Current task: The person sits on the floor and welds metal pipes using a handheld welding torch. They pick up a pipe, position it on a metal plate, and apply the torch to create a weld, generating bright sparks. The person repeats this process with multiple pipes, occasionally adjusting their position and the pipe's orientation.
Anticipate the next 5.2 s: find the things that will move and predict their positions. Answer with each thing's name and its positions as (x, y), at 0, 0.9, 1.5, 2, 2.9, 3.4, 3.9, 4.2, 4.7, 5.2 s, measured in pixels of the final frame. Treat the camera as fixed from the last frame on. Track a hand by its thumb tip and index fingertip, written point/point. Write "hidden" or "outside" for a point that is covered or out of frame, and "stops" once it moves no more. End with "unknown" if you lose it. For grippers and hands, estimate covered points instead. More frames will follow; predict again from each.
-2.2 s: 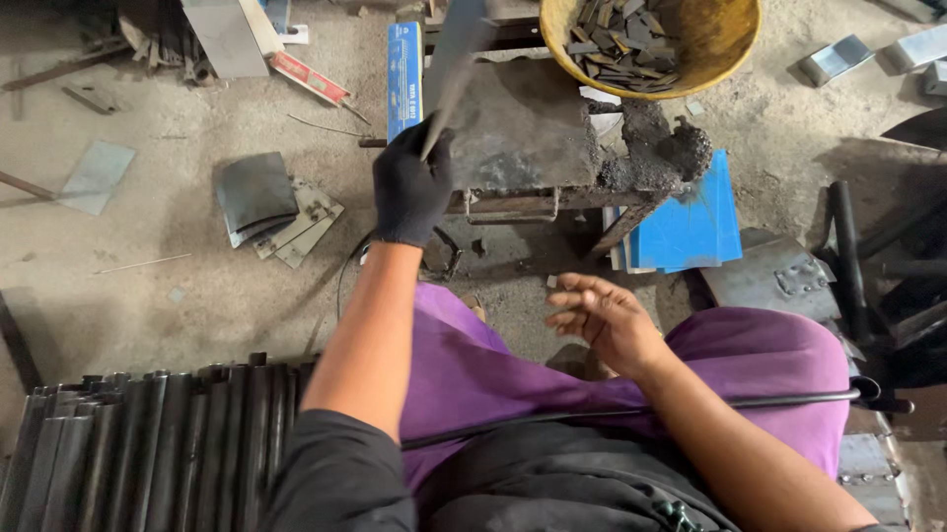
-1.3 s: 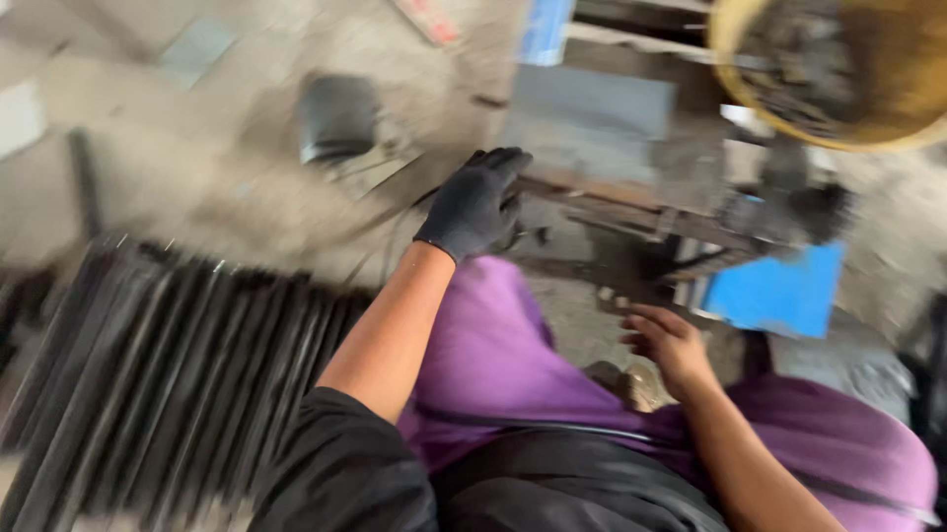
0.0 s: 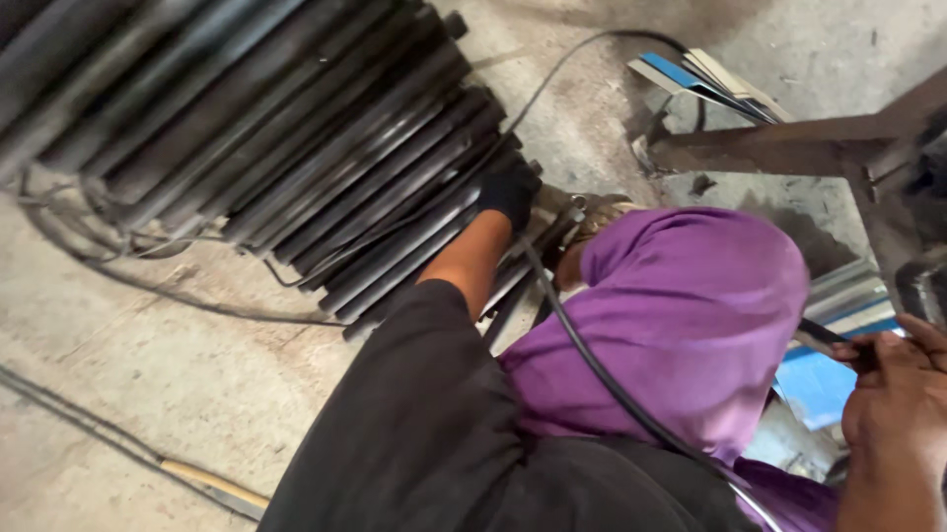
dark steel pipe: (422, 254) (442, 229) (606, 143) (573, 101) outside outside outside outside outside outside
left hand: (533, 188)/(534, 180) (543, 194)/(552, 164) (615, 150)/(654, 88) (554, 149)/(542, 125) outside outside outside outside outside outside
right hand: (886, 346)/(899, 335) (886, 348)/(896, 344) (888, 398)/(893, 388) (868, 436)/(876, 436) outside outside outside outside outside outside

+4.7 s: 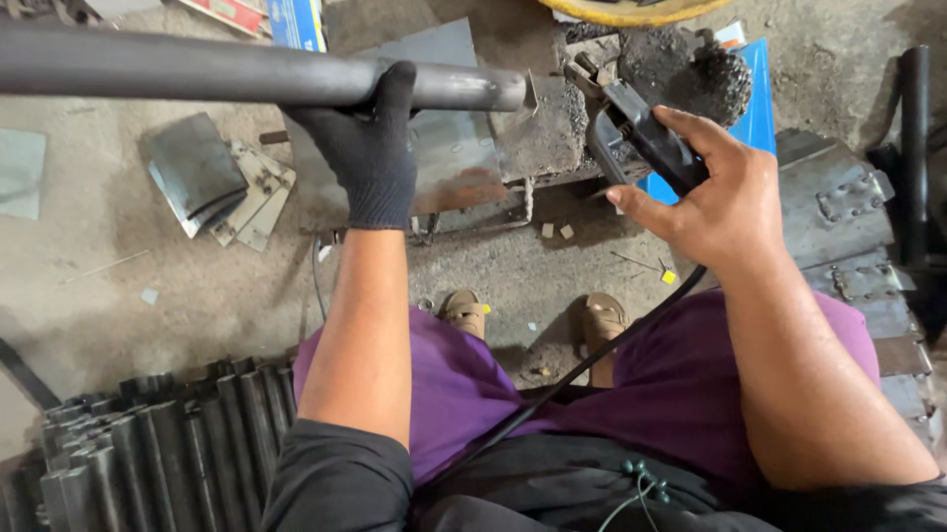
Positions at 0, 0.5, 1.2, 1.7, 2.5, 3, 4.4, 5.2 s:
dark steel pipe: (259, 74) (282, 63) (286, 64) (299, 63) (329, 70) (328, 72) (373, 78) (383, 82)
welding electrode holder with cable: (644, 130) (623, 136) (626, 132) (625, 130) (614, 132) (614, 134) (608, 126) (613, 136)
left hand: (404, 78)/(278, 66) (424, 72)/(285, 54) (425, 75)/(289, 59) (428, 70)/(298, 55) (432, 68)/(303, 50) (434, 69)/(303, 53) (443, 64)/(334, 44) (445, 61)/(345, 42)
right hand: (611, 193)/(663, 110) (598, 194)/(645, 122) (596, 190)/(649, 120) (595, 190)/(651, 124) (584, 193)/(641, 124) (585, 194)/(642, 127) (592, 195)/(633, 126) (594, 202)/(639, 129)

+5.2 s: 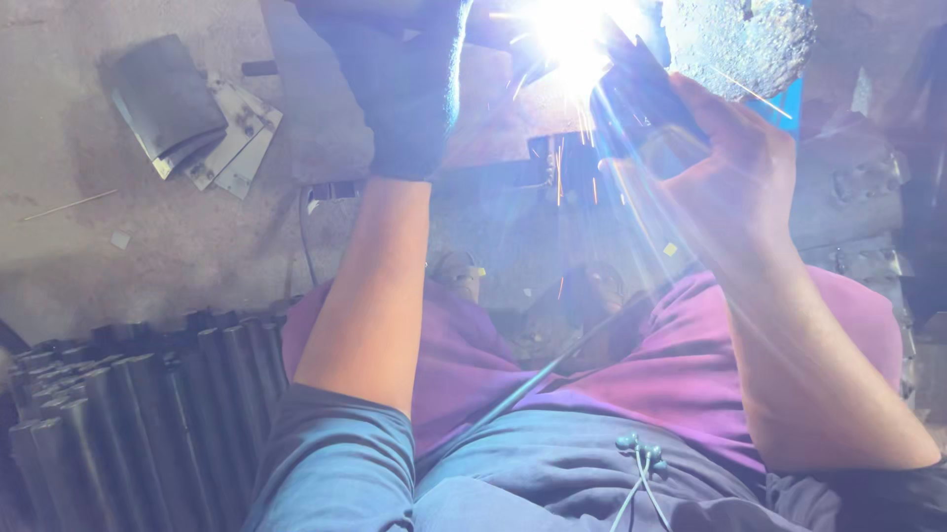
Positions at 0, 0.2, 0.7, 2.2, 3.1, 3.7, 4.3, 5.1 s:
dark steel pipe: (377, 6) (373, 3) outside (391, 18) (219, 64) (225, 193) stops
welding electrode holder with cable: (648, 89) (654, 78) (655, 81) (678, 76) (804, 81) (876, 145) (865, 150) (841, 150)
left hand: outside outside outside outside outside (318, 97)/(330, 97) (351, 102)/(349, 103) (371, 310)/(349, 305)
right hand: (619, 164)/(679, 82) (621, 158)/(685, 73) (623, 159)/(665, 79) (642, 128)/(687, 59) (742, 124)/(813, 79) (820, 166)/(837, 152) (812, 164)/(830, 162) (793, 164)/(811, 154)

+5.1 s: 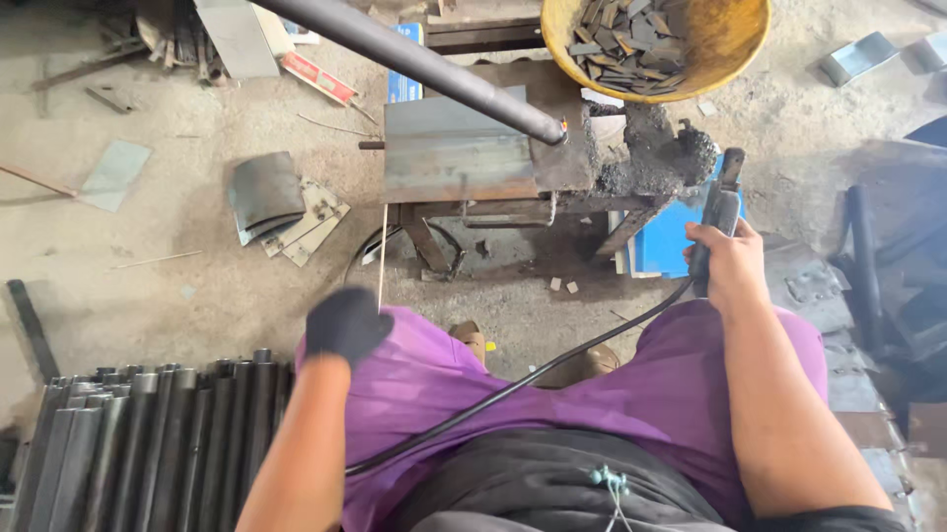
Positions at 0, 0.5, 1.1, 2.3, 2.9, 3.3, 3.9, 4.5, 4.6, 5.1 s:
dark steel pipe: (407, 59) (407, 59) (407, 59) (407, 59) (407, 59) (311, 22) (322, 27) (332, 32) (333, 34) (338, 41)
welding electrode holder with cable: (718, 217) (709, 200) (641, 229) (673, 218) (719, 276) (658, 295) (573, 296) (603, 266) (644, 254) (581, 291)
thin welding rod: (383, 273) (240, 396) (521, 245) (544, 207) (633, 170) (581, 199) (511, 199) (542, 184) (561, 164) (514, 204)
left hand: (387, 318)/(370, 317) (170, 350)/(177, 343) (517, 253)/(513, 246) (491, 226)/(489, 219) (504, 140)/(486, 117) (430, 56)/(389, 46) (460, 71)/(431, 61) stops
right hand: (691, 227)/(702, 223) (688, 206)/(693, 207) (623, 250)/(639, 229) (674, 229)/(664, 217) (697, 293)/(716, 258) (625, 334)/(680, 267) (560, 321)/(575, 262) (574, 298)/(622, 227) (596, 286)/(659, 214) (571, 315)/(572, 265)

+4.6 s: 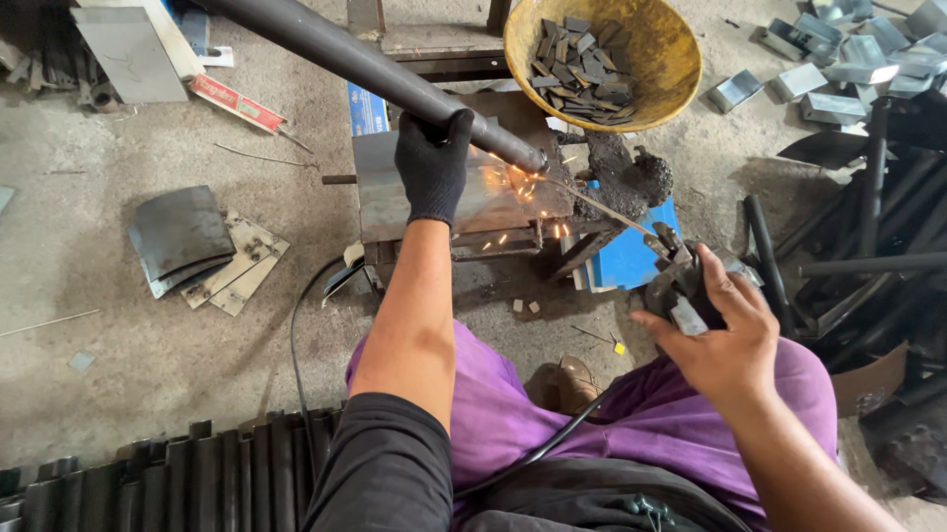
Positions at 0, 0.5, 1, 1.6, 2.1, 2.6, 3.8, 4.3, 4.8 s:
rectangular steel plate: (462, 189) (462, 189) (462, 189) (462, 189) (462, 189) (462, 189) (384, 106) (494, 101) (479, 108)
dark steel pipe: (370, 69) (375, 77) hidden hidden hidden hidden (546, 79) (360, 79) (335, 110)
welding electrode holder with cable: (687, 284) (629, 324) (631, 327) (634, 331) (638, 331) (640, 330) (696, 277) (656, 298) (643, 297)
thin welding rod: (595, 204) (549, 243) hidden hidden (559, 251) (559, 250) (610, 207) (576, 224) (584, 233)
left hand: (470, 115)/(433, 104) (470, 118)/(434, 109) (468, 127)/(434, 112) (463, 128)/(433, 115) (465, 130)/(429, 114) (462, 130)/(432, 119) (517, 143)/(503, 110) (429, 140)/(407, 127) (404, 152)/(383, 138)
right hand: (639, 318)/(697, 247) (614, 349)/(624, 299) (637, 345)/(644, 319) (618, 347)/(636, 304) (622, 353)/(639, 302) (623, 350)/(637, 300) (658, 304)/(707, 255) (617, 325)/(669, 264) (608, 314)/(655, 258)

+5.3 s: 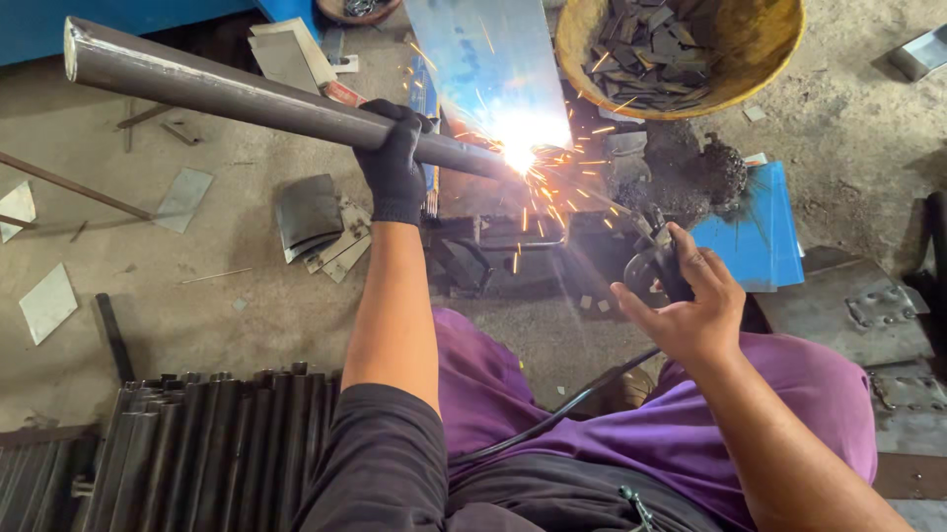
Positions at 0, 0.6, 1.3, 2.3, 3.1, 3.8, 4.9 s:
rectangular steel plate: (493, 71) (489, 72) (494, 73) (561, 73) (458, 65) (467, 78) (492, 85)
dark steel pipe: (289, 111) (283, 101) (281, 96) (325, 94) (329, 174) (328, 173) (318, 154)
welding electrode holder with cable: (660, 263) (646, 275) (647, 273) (942, 400) (584, 313) (579, 308) (868, 287)
thin welding rod: (587, 192) (575, 200) (578, 201) outside (537, 222) (541, 233) hidden
left hand: (415, 124)/(395, 114) (412, 119)/(391, 110) (415, 118)/(394, 105) (404, 88)/(388, 88) (346, 148)/(332, 153) (350, 147)/(340, 150) (360, 135)/(346, 139)
right hand: (621, 286)/(676, 223) (609, 295)/(658, 230) (608, 292)/(658, 228) outside (571, 335)/(576, 282) (572, 330)/(574, 279) (934, 285)/(898, 252)

